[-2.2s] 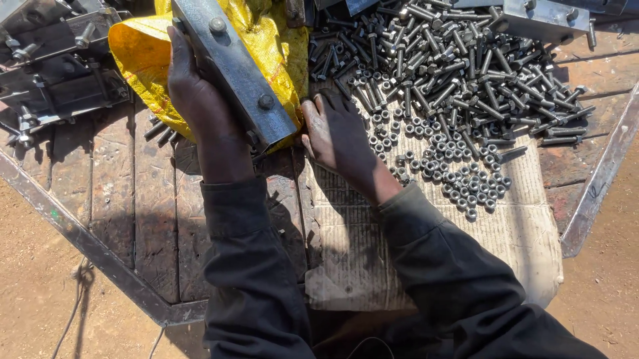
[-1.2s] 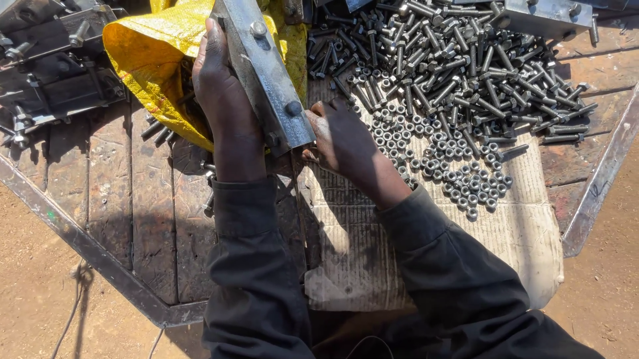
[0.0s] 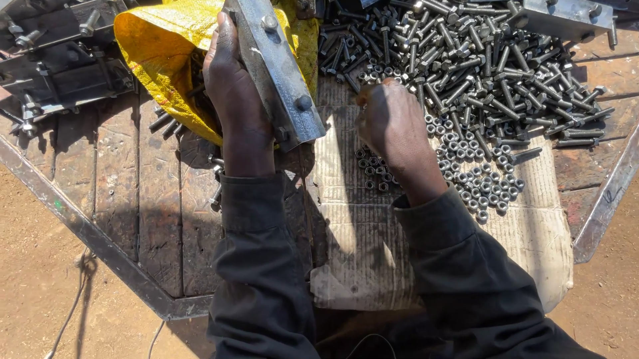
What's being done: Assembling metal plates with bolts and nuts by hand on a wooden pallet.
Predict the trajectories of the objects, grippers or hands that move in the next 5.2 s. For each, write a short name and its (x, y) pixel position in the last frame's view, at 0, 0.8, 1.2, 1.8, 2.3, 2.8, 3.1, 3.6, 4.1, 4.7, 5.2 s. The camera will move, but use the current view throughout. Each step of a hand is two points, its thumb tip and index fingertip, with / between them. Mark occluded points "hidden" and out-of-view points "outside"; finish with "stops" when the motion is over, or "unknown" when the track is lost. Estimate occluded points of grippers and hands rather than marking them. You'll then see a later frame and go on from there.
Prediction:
steel angle bracket with bolts: (275, 70) (300, 72) (308, 81) (332, 84) (340, 81) (335, 94) (345, 108) (349, 109) (342, 109) (331, 108) (331, 107)
left hand: (221, 18)/(249, 13) (265, 17)/(273, 4) (277, 17)/(291, 4) (331, 27)/(335, 20) (334, 20)/(338, 12) (305, 19)/(325, 25) (325, 20)/(359, 34) (331, 23)/(365, 49) (320, 26)/(346, 34) (312, 29)/(342, 32) (311, 29)/(338, 36)
right hand: (370, 118)/(358, 100) (416, 120)/(412, 116) (383, 119)/(403, 120) (415, 129)/(394, 128) (420, 69)/(418, 62) (406, 42)/(406, 50) (377, 50)/(385, 57) (382, 39)/(376, 55) (422, 18)/(384, 30) (380, 36)/(357, 73) (386, 32)/(364, 54)

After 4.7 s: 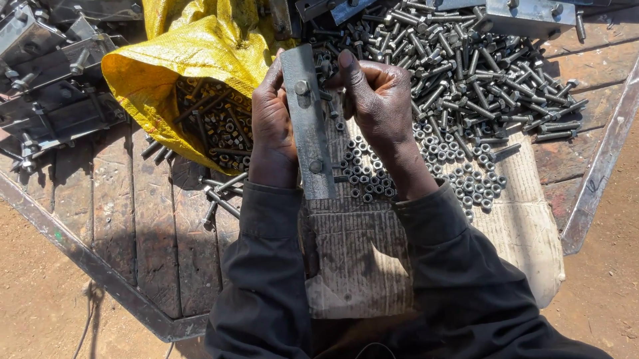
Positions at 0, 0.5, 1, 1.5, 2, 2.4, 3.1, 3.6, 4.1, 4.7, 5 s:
steel angle bracket with bolts: (309, 123) (309, 122) (307, 119) (299, 120) (293, 119) (290, 121) (285, 121) (291, 123) (294, 119) (295, 119) (275, 103)
handful of hex nuts: hidden hidden (359, 76) (350, 94) (351, 101) (351, 105) hidden hidden hidden hidden hidden
left hand: (282, 51)/(312, 52) (282, 52)/(308, 56) (285, 43)/(321, 45) (296, 58)/(315, 41) (282, 57)/(304, 41) (282, 57)/(313, 38) (264, 57)/(297, 38) (276, 55)/(305, 43) (280, 54)/(304, 49) (281, 53)/(300, 52) (215, 49)/(243, 58)
right hand: (341, 55)/(327, 89) (346, 50)/(331, 71) (366, 72)/(355, 59) (340, 78)/(341, 73) (338, 79)/(346, 84) (338, 63)/(350, 96) (354, 47)/(327, 58) (350, 50)/(328, 79) (343, 53)/(336, 106) (339, 59)/(346, 113) (318, 191)/(296, 174)

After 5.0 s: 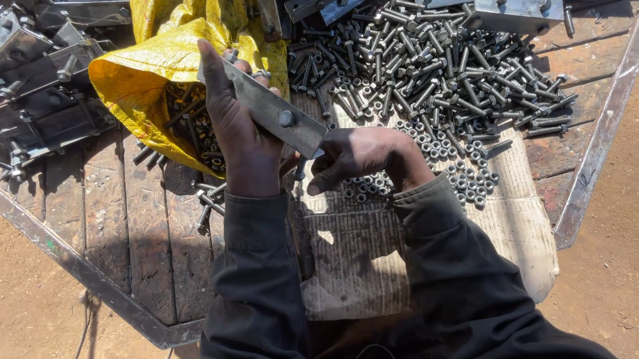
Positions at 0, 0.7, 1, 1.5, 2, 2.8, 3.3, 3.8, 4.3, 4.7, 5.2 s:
steel angle bracket with bolts: (266, 107) (252, 85) (272, 58) (276, 69) (278, 70) (281, 68) (286, 66) (272, 71) (270, 71) (276, 68) (277, 52)
handful of hex nuts: hidden hidden hidden (394, 77) (374, 82) (337, 90) (347, 78) hidden hidden hidden (379, 72)
left hand: (202, 54)/(232, 62) (220, 57)/(192, 59) (297, 44)/(231, 40) (287, 92)/(301, 71) (307, 78)/(290, 55) (310, 81)/(294, 58) (314, 83)/(298, 60) (299, 82)/(277, 68) (300, 83)/(281, 58) (308, 83)/(286, 58) (304, 66)/(270, 45)
right hand: (311, 195)/(289, 178) (294, 121)/(298, 95) (302, 101)/(326, 103) (398, 74)/(401, 45) (354, 54)/(336, 42) (330, 74)/(338, 83) (357, 46)/(353, 101) (348, 49)/(332, 85) (349, 45)/(336, 85) (347, 46)/(335, 88) (384, 70)/(377, 54)

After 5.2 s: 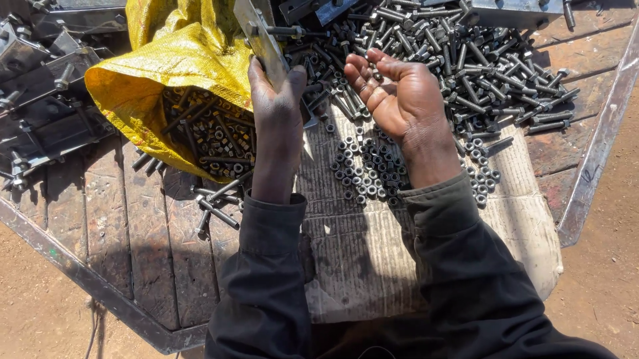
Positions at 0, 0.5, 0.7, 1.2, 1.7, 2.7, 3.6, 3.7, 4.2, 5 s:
steel angle bracket with bolts: (270, 55) (257, 59) (257, 61) (256, 71) (245, 75) (244, 78) (245, 74) (246, 74) (244, 76) (105, 59)
handful of hex nuts: (374, 72) (314, 98) (310, 103) (301, 105) (292, 107) (294, 107) hidden hidden hidden hidden
left hand: (297, 68)/(263, 48) (288, 72)/(257, 63) (286, 73)/(256, 62) (283, 78)/(256, 70) (273, 73)/(244, 78) (269, 76)/(244, 81) (271, 77)/(261, 81) (269, 76)/(261, 84) (271, 75)/(260, 85) (140, 64)/(61, 34)
right hand: (379, 70)/(372, 53) (305, 111)/(301, 90) (297, 115)/(293, 99) (288, 120)/(292, 108) (289, 115)/(286, 103) (295, 108)/(283, 97) (293, 83)/(294, 112) (298, 81)/(305, 119) (299, 81)/(295, 96) (303, 87)/(310, 116)

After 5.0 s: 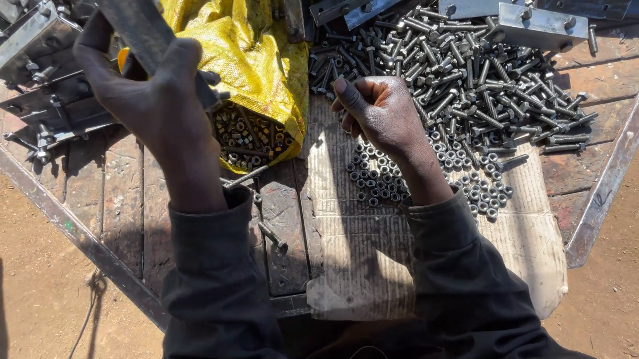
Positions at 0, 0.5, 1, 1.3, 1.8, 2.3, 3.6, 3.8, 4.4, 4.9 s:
steel angle bracket with bolts: (155, 40) (63, 36) hidden hidden hidden hidden hidden hidden hidden hidden
steel angle bracket with bolts: (542, 28) (542, 28) (542, 28) (542, 28) (536, 5) (345, 120) (334, 138) (333, 138) (341, 141) (354, 150)
handful of hex nuts: hidden hidden hidden hidden hidden hidden hidden (389, 133) (397, 113) (392, 115)
left hand: (185, 48)/(119, 12) outside (380, 77)/(383, 73) (394, 86)/(395, 86) (397, 90)/(394, 91) (315, 80)/(330, 100) (313, 86)/(328, 92) (312, 88)/(329, 92) (316, 91)/(336, 95) (338, 96)/(354, 96)
right hand: (333, 84)/(335, 114) (333, 92)/(336, 120) (490, 44)/(486, 55) (533, 49)/(553, 41) (528, 33)/outside (374, 127)/(376, 121) (377, 144)/(363, 139) (384, 152)/(376, 130) (402, 93)/(374, 96) (398, 86)/(369, 100)

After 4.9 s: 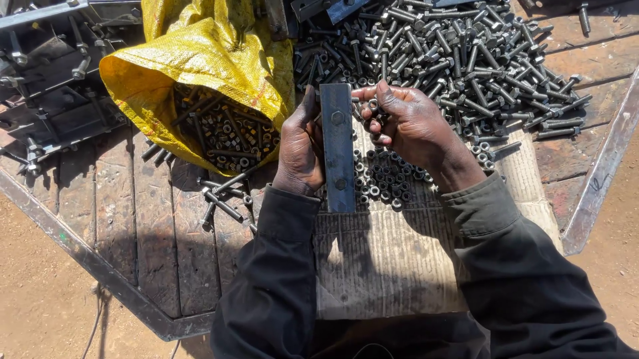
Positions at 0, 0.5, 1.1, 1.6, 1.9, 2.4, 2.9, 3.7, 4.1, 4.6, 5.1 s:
steel angle bracket with bolts: (338, 148) (340, 150) (341, 149) (341, 152) (347, 153) (334, 148) (335, 149) (334, 148) (327, 145) (319, 144) (317, 149)
handful of hex nuts: (376, 110) (368, 107) (362, 108) (360, 105) (372, 102) hidden hidden hidden (379, 110) (362, 106) (353, 115)
left hand: (320, 94)/(337, 92) (324, 95)/(339, 91) (321, 94)/(341, 94) (315, 92)/(352, 93) (323, 94)/(351, 97) (306, 91)/(334, 95) (308, 92)/(335, 94) (308, 91)/(334, 93) (319, 86)/(327, 108) (320, 99)/(321, 109) (317, 106)/(325, 102)
right hand: (380, 80)/(354, 95) (369, 88)/(355, 84) (355, 102)/(366, 101) (361, 96)/(357, 99) (394, 76)/(379, 119) (378, 79)/(363, 118) (374, 83)/(359, 88) (373, 82)/(361, 119) (382, 99)/(367, 91) (359, 108)/(352, 101) (347, 119)/(349, 114)

